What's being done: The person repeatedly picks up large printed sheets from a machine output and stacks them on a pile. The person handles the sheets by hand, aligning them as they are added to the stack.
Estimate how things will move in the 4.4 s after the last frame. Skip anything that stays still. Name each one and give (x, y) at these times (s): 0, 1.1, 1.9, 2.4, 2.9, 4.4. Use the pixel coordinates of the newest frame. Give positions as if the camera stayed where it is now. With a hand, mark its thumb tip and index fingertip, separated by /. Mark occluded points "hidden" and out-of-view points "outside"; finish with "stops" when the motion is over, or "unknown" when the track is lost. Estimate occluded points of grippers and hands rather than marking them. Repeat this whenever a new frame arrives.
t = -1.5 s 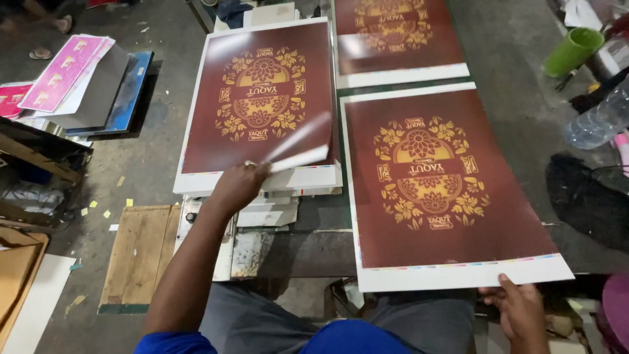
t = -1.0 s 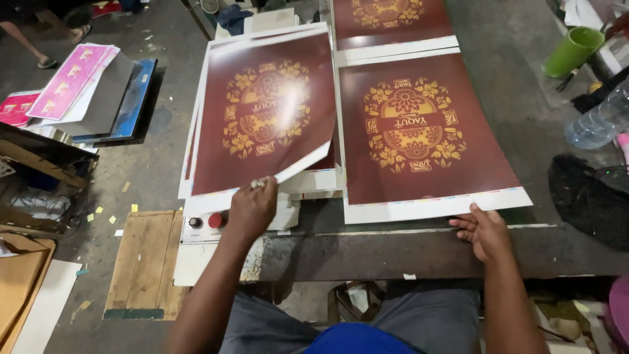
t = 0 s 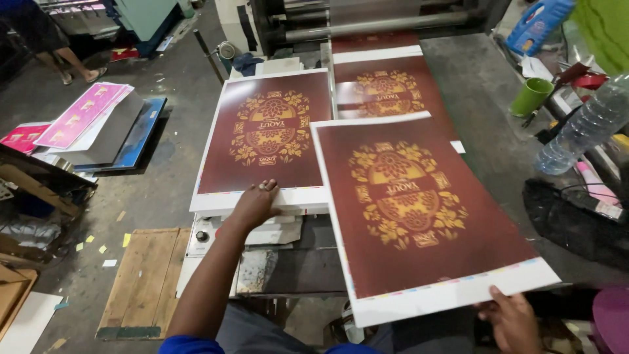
maroon and gold printed sheet: (408, 197) (410, 106) (410, 106) (410, 106) (410, 106) hidden
maroon and gold printed sheet: (270, 128) (280, 125) (385, 196) (436, 222) (417, 184) (384, 108)
maroon and gold printed sheet: hidden hidden (281, 132) (274, 132) (285, 152) hidden
left hand: (284, 214)/(276, 181) (255, 190)/(260, 188) (293, 212)/(291, 203) (253, 194)/(256, 188) (274, 225)/(275, 220) (264, 202)/(266, 197)
right hand: (494, 290)/(490, 283) (461, 249)/(457, 245) (458, 286)/(454, 280) (516, 328)/(511, 323) (478, 272)/(475, 266) unknown

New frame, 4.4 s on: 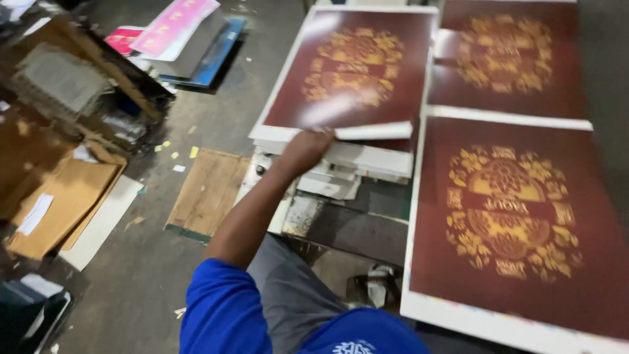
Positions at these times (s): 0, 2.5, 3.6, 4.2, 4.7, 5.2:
maroon and gold printed sheet: (354, 71) hidden outside stops
maroon and gold printed sheet: hidden (351, 74) (386, 133) (517, 178) (526, 175) (536, 26)
maroon and gold printed sheet: hidden hidden (291, 96) (353, 83) (345, 82) (347, 74)
left hand: (326, 142)/(329, 137) (325, 153)/(323, 149) (400, 239)/(410, 226) (336, 169)/(342, 148) (321, 173)/(323, 160) (307, 157)/(313, 144)

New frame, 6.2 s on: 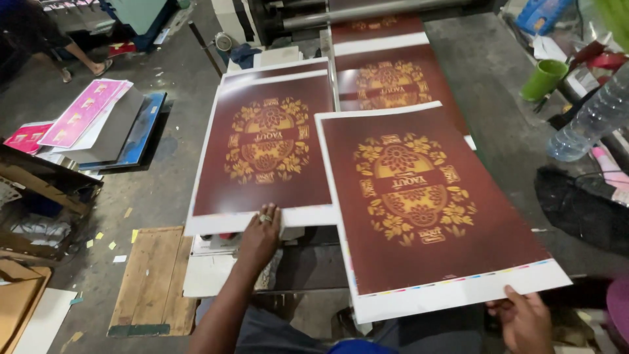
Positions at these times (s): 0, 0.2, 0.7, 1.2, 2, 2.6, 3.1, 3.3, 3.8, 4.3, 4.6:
maroon and gold printed sheet: (416, 192) (433, 206) (419, 185) (373, 102) (373, 102) (373, 102) (373, 102) (373, 102) (373, 102) (373, 102) hidden
maroon and gold printed sheet: (267, 141) (265, 144) (264, 145) (296, 171) (412, 212) (416, 213) (410, 170) (410, 170) (404, 126) (389, 86) (389, 86)
maroon and gold printed sheet: hidden hidden hidden (260, 94) (260, 94) (275, 154) (288, 169) (308, 190) (304, 197) (322, 181) (376, 185)
left hand: (278, 231)/(275, 207) (262, 210)/(263, 204) (260, 227)/(265, 217) (323, 258)/(326, 244) (285, 209)/(275, 188) (267, 214)/(268, 209) (290, 254)/(289, 240) (332, 277)/(332, 264) (328, 299)/(328, 285) (373, 282)/(371, 270) (327, 240)/(327, 230)
right hand: (508, 288)/(503, 282) (522, 311)/(517, 307) (493, 281)/(491, 276) (430, 275)/(429, 263) (537, 314)/(534, 302) (528, 317)/(526, 312) (502, 265)/(505, 256) (455, 271)/(460, 258) (420, 179)/(435, 165) (393, 281)/(385, 261) (466, 282)/(465, 275)

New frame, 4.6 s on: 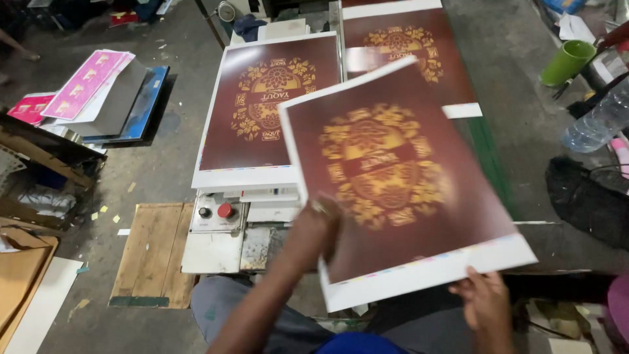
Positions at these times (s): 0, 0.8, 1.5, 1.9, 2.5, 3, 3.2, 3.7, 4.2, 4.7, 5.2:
maroon and gold printed sheet: (383, 167) (422, 148) (397, 10) (397, 10) (397, 10) (397, 10) (397, 10) (397, 10) (397, 10) hidden hidden
maroon and gold printed sheet: (267, 98) (275, 115) (476, 203) (517, 219) (470, 219) (413, 82) stops
maroon and gold printed sheet: hidden hidden (307, 95) (307, 95) (283, 106) (289, 130) (310, 164) (388, 182) (436, 215) (433, 197) (378, 31)
maroon and gold printed sheet: hidden hidden hidden hidden hidden hidden (258, 99) (258, 99) (258, 99) (279, 128) (296, 120)
left hand: (330, 221)/(331, 211) (289, 180)/(280, 172) (385, 261)/(386, 252) (303, 182)/(293, 165) (269, 162)/(267, 165) (294, 197)/(292, 189) (338, 238)/(338, 229) (252, 193)/(245, 181) (294, 199)/(271, 164) (281, 187)/(271, 178) (281, 173)/(277, 168)
right hand: (470, 268)/(470, 261) (482, 223)/(484, 215) (399, 249)/(394, 237) (469, 269)/(467, 262) (521, 302)/(526, 294) (488, 222)/(487, 217) (429, 244)/(428, 230) (480, 265)/(480, 254) (524, 310)/(528, 299) (505, 278)/(507, 269) (472, 267)/(469, 258)

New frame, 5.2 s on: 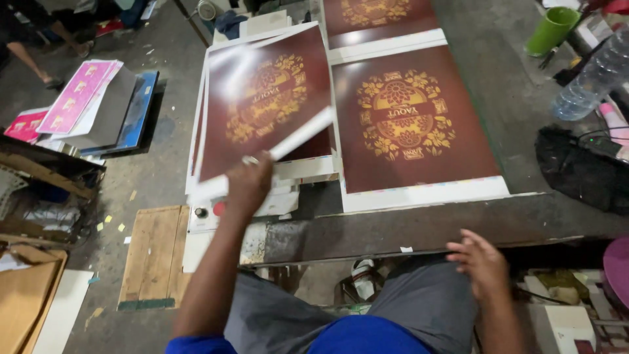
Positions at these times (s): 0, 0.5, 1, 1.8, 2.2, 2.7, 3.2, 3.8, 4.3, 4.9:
maroon and gold printed sheet: (267, 98) (336, 160) (410, 178) (389, 144) (365, 32) stops
maroon and gold printed sheet: hidden (251, 97) (251, 97) (251, 97) (251, 97) (281, 127) (371, 156) (434, 172) (409, 136) (368, 49)
maroon and gold printed sheet: hidden hidden hidden hidden hidden (199, 121) (199, 121) (254, 97) (265, 126) (293, 159)
left hand: (271, 163)/(267, 158) (296, 211)/(290, 206) (201, 219)/(195, 218) (227, 194)/(209, 183) (282, 190)/(262, 164) (309, 208)/(309, 187) (294, 176)/(283, 164) (265, 166)/(263, 166) (273, 199)/(271, 193) (364, 248)/(362, 228)
right hand: (467, 238)/(464, 231) (424, 232)/(421, 226) (511, 276)/(513, 268) (477, 224)/(479, 216) (479, 242)/(486, 231) (394, 231)/(389, 218) (463, 240)/(463, 234) (511, 272)/(515, 264) (476, 212)/(476, 206) (406, 236)/(400, 225)

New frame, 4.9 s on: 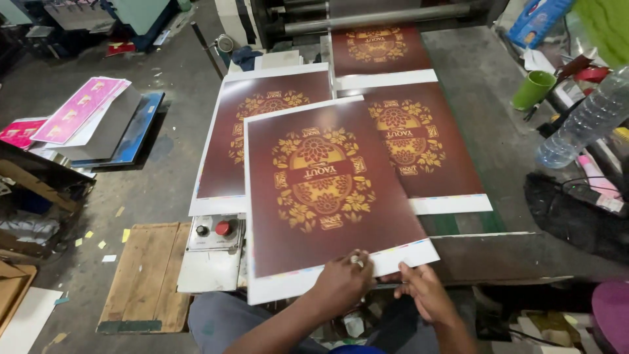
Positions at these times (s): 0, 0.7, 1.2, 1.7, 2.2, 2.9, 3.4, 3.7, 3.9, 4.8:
maroon and gold printed sheet: (319, 182) (413, 211) (429, 208) (420, 186) (396, 95) stops
maroon and gold printed sheet: (260, 106) (270, 135) (271, 139) (271, 143) (282, 147) (375, 188) (433, 215) (428, 210) (422, 198) (401, 141)
left hand: (367, 276)/(366, 255) (294, 218)/(282, 192) (283, 210)/(274, 210) (279, 212)/(278, 202) (297, 223)/(296, 209) (294, 225)/(281, 196) (269, 194)/(261, 194) (279, 220)/(270, 214) (269, 213)/(270, 204) (260, 209)/(260, 200)
right hand: (405, 267)/(400, 257) (516, 316)/(515, 304) (516, 322)/(515, 315) (495, 271)/(496, 261) (468, 254)/(477, 245) (474, 276)/(471, 269) (529, 321)/(525, 315) (516, 316)/(513, 314) (498, 293)/(497, 287) (463, 222)/(463, 219)

